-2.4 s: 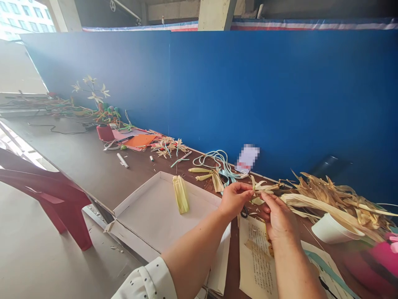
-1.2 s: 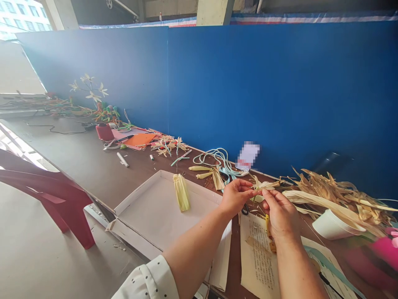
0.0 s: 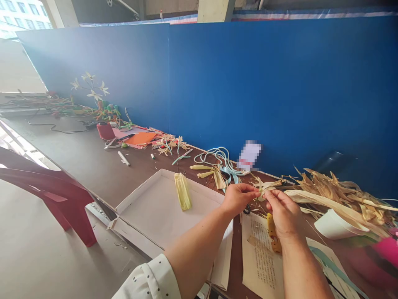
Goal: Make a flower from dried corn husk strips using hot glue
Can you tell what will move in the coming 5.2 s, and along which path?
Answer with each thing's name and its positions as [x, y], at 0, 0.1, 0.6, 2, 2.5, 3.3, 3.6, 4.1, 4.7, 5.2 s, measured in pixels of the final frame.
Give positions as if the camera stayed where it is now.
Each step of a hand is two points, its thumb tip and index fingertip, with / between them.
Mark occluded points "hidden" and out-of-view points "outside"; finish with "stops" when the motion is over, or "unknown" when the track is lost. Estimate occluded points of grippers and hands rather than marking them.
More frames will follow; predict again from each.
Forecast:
right hand: [265, 190]/[263, 192] [265, 190]/[263, 192] [265, 190]/[263, 191] [262, 190]/[263, 190] [263, 190]/[264, 189] [262, 190]/[263, 192] [263, 190]/[265, 193] [263, 190]/[265, 192] [264, 190]/[265, 191] [270, 190]/[272, 189]

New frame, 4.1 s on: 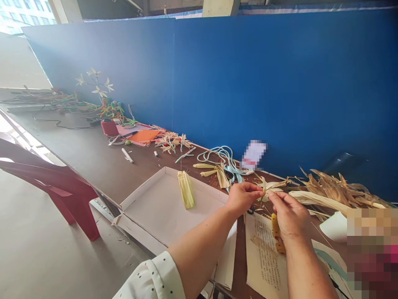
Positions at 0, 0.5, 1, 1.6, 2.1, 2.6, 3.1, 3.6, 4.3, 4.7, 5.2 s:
yellow hot glue gun: [277, 234] [277, 234] [277, 234] [287, 241] [304, 220] [295, 218] stops
right hand: [269, 190]/[270, 192] [269, 190]/[270, 192] [276, 190]/[277, 189] [303, 257]/[293, 240] [300, 230]/[293, 225] [285, 224]/[288, 219] [283, 222]/[288, 218] [282, 221]/[287, 217] stops

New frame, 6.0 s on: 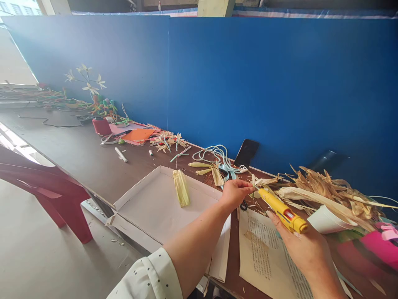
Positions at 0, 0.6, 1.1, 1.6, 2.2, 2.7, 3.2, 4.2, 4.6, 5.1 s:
yellow hot glue gun: [282, 211] [283, 212] [289, 214] [291, 238] hidden hidden [318, 268] stops
right hand: [273, 216]/[275, 209] [273, 216]/[275, 210] [281, 221]/[280, 211] [293, 248]/[293, 233] unknown

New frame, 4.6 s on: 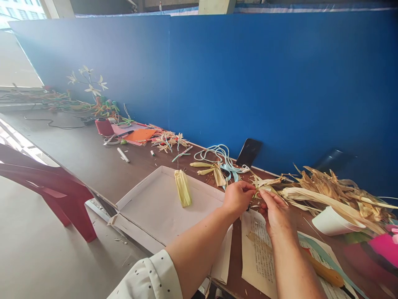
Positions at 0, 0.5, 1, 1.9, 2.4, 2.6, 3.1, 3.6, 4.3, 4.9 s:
left hand: [255, 191]/[255, 190] [253, 192]/[255, 190] [251, 192]/[256, 190] [252, 191]/[256, 191] [254, 194]/[258, 195] [254, 196]/[257, 198] [253, 194]/[258, 190] [253, 193]/[260, 189] [245, 188]/[245, 175] [260, 192]/[257, 192]

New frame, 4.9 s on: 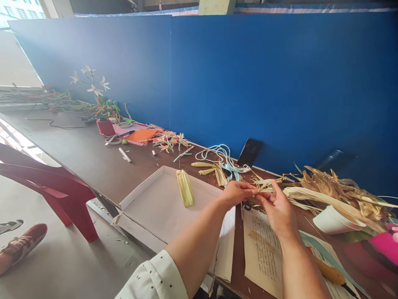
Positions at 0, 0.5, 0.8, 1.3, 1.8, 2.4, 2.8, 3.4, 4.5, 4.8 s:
small corn husk flower: [259, 189] [260, 189] [260, 188] [261, 187] [262, 189] [263, 190] [262, 189] [254, 178] [254, 176] [249, 172]
left hand: [263, 192]/[259, 192] [264, 192]/[258, 191] [263, 191]/[258, 191] [263, 192]/[258, 191] [265, 195]/[259, 193] [265, 194]/[259, 194] [264, 191]/[258, 191] [259, 185]/[254, 185] [257, 183]/[254, 184] [251, 177]/[249, 178]
right hand: [257, 192]/[272, 179] [256, 192]/[268, 180] [258, 192]/[268, 180] [266, 191]/[268, 181] [284, 188]/[273, 186] [266, 190]/[269, 192] [266, 189]/[270, 193] [283, 186]/[286, 184] [262, 212]/[261, 213] [269, 193]/[269, 193]

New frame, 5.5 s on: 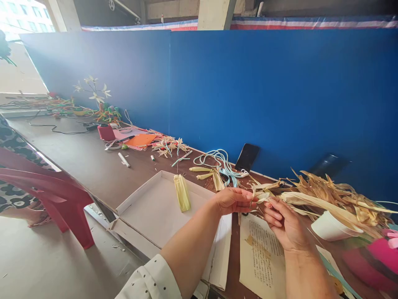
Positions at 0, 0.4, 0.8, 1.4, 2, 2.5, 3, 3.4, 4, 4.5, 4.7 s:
small corn husk flower: [254, 193] [256, 194] [254, 190] [247, 182] [249, 183] [256, 193] [252, 190] [254, 191] [256, 191] [259, 191] [260, 192]
small corn husk petal strip: [262, 200] [264, 200] [263, 199] [253, 216] [260, 204] [261, 199] [260, 198] [258, 197] [258, 196] [261, 198] [262, 198]
left hand: [254, 197]/[253, 196] [256, 200]/[255, 199] [255, 195]/[253, 195] [251, 188]/[250, 189] [251, 189]/[251, 190] [257, 197]/[254, 197] [253, 194]/[253, 193] [254, 197]/[254, 196] [257, 193]/[253, 193] [261, 195]/[257, 195] [262, 195]/[258, 194]
right hand: [270, 200]/[270, 200] [272, 198]/[273, 198] [271, 199]/[270, 196] [260, 217]/[261, 217] [262, 202]/[264, 201] [262, 197]/[265, 196] [262, 197]/[266, 196] [261, 198]/[262, 195] [260, 196]/[261, 195] [262, 196]/[265, 196] [264, 196]/[266, 197]

